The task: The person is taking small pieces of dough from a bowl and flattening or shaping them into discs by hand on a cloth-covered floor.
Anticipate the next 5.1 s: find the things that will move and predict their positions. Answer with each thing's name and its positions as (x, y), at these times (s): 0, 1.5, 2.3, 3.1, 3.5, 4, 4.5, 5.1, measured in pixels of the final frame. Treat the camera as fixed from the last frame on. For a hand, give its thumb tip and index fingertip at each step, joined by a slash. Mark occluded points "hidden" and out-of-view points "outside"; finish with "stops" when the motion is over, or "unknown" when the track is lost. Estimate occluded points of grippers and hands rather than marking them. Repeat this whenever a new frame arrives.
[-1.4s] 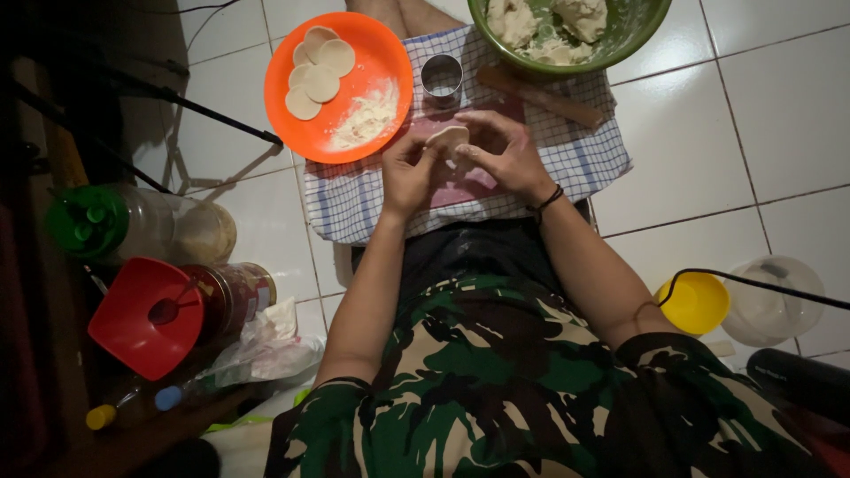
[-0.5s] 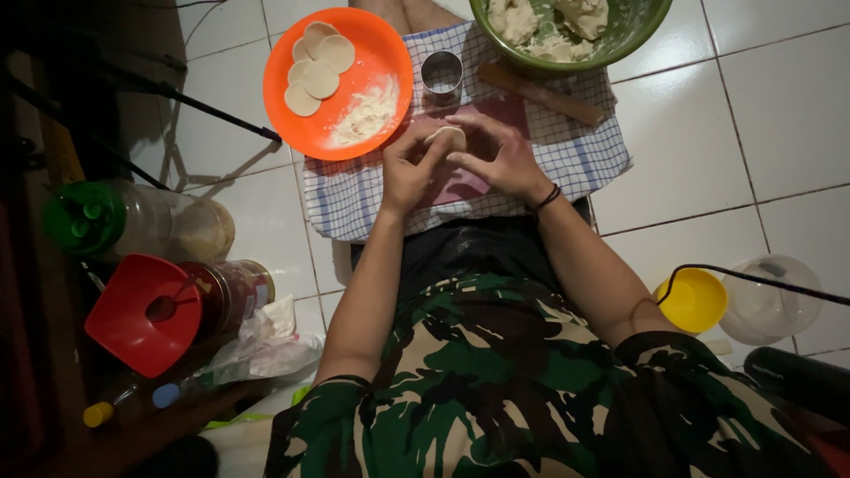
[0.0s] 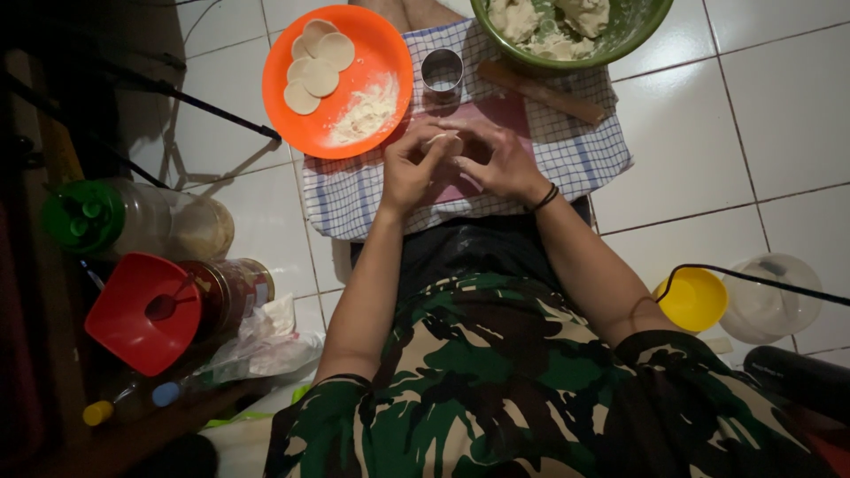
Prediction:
left hand: (449, 136)/(451, 131) (439, 129)/(444, 120) (438, 130)/(441, 116) (449, 134)/(449, 121) (442, 130)/(443, 119) (451, 134)/(446, 117) (444, 132)/(440, 117) (442, 132)/(438, 118)
right hand: (448, 166)/(443, 126) (445, 162)/(438, 112) (443, 160)/(442, 110) (444, 161)/(441, 111) stops

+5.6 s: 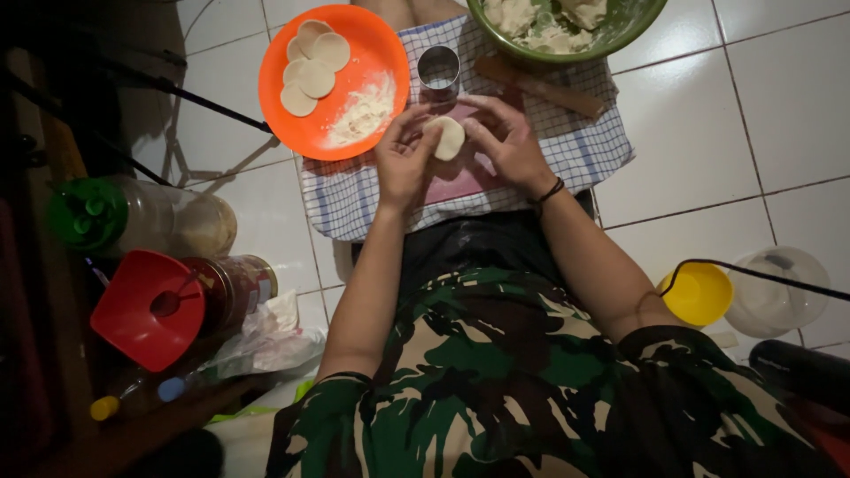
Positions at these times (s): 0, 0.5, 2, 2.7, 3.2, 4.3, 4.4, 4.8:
left hand: (441, 127)/(425, 103) (441, 125)/(428, 105) (450, 136)/(437, 125) (451, 133)/(441, 127) (452, 133)/(436, 122) (458, 134)/(447, 114) (460, 134)/(450, 114) (456, 131)/(446, 125)
right hand: (465, 128)/(459, 97) (452, 161)/(446, 119) (452, 146)/(455, 108) (456, 145)/(457, 108) (456, 138)/(459, 112) (459, 133)/(457, 117) (462, 132)/(459, 117) (461, 134)/(460, 126)

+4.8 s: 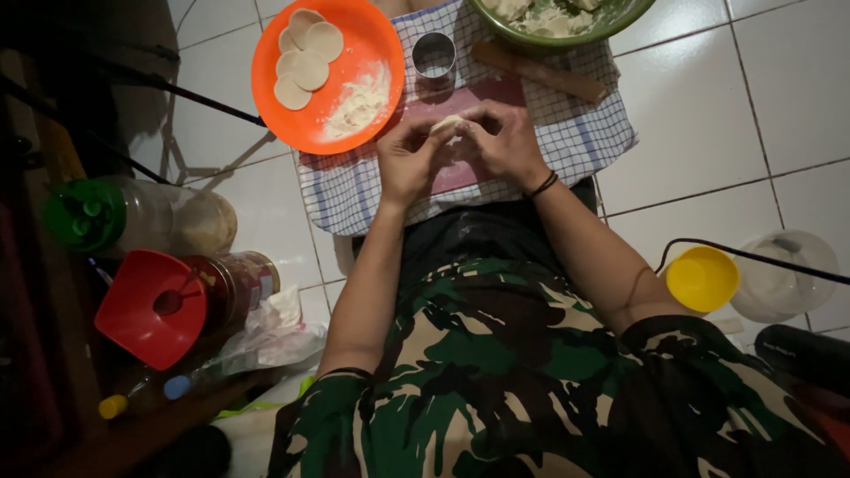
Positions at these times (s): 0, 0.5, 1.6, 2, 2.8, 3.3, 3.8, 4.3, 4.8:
left hand: (454, 124)/(443, 119) (450, 126)/(434, 107) (455, 133)/(453, 125) (459, 137)/(456, 134) (451, 129)/(447, 120) (452, 132)/(446, 120) (447, 131)/(439, 114) (445, 130)/(445, 123) (446, 129)/(446, 122)

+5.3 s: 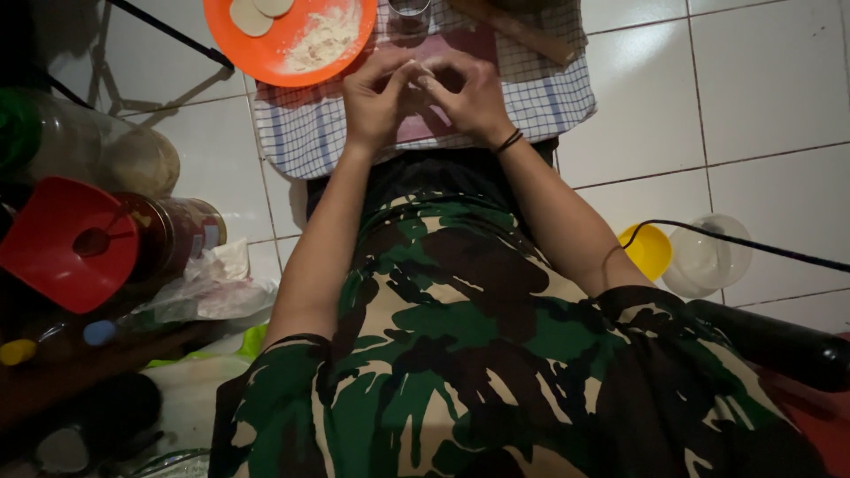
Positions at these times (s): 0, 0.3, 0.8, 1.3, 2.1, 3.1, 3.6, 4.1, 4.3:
right hand: (419, 81)/(419, 73) (419, 83)/(419, 73) (426, 79)/(424, 66) (424, 81)/(424, 65) (422, 86)/(422, 44) (427, 78)/(428, 35) (426, 78)/(429, 57) (423, 75)/(424, 58) (424, 74)/(424, 65)

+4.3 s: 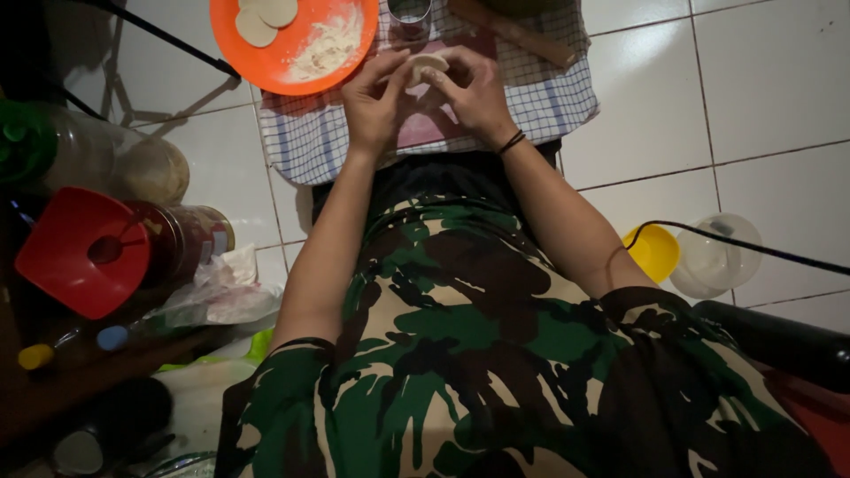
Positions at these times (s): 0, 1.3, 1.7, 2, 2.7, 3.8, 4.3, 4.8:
left hand: (410, 71)/(409, 53) (415, 78)/(412, 65) (419, 83)/(416, 75) (422, 91)/(419, 78) (420, 82)/(422, 65) (413, 76)/(412, 59) (418, 77)/(411, 49) (409, 72)/(409, 55)
right hand: (424, 76)/(424, 67) (426, 79)/(423, 66) (424, 83)/(420, 72) (426, 89)/(421, 80) (426, 83)/(423, 71) (422, 82)/(417, 70) (423, 88)/(425, 48) (415, 95)/(416, 48)

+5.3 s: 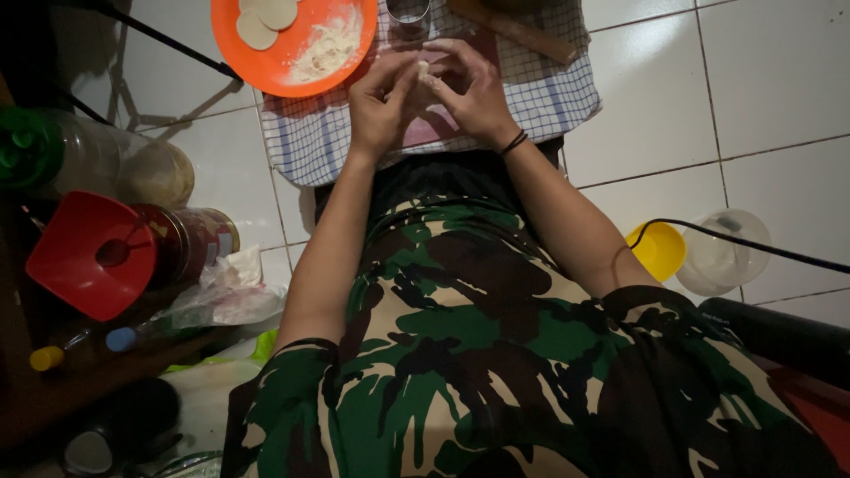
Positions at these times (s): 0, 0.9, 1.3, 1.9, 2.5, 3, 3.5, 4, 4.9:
small pale dough disc: (421, 72) (418, 80) (421, 79) (420, 64) (421, 58) (427, 58) (427, 68) (418, 68) (436, 52)
left hand: (416, 75)/(417, 54) (415, 74)/(419, 62) (423, 81)/(421, 62) (417, 63)/(410, 47) (418, 61)/(420, 39) (421, 56)/(433, 44) (423, 62)/(432, 61) (420, 67)/(433, 60) (431, 54)/(448, 36)
right hand: (427, 85)/(424, 45) (413, 106)/(411, 38) (418, 101)/(415, 39) (424, 79)/(436, 18) (429, 68)/(437, 8) (423, 77)/(421, 15) (426, 86)/(436, 5) (424, 84)/(426, 14) (438, 69)/outside

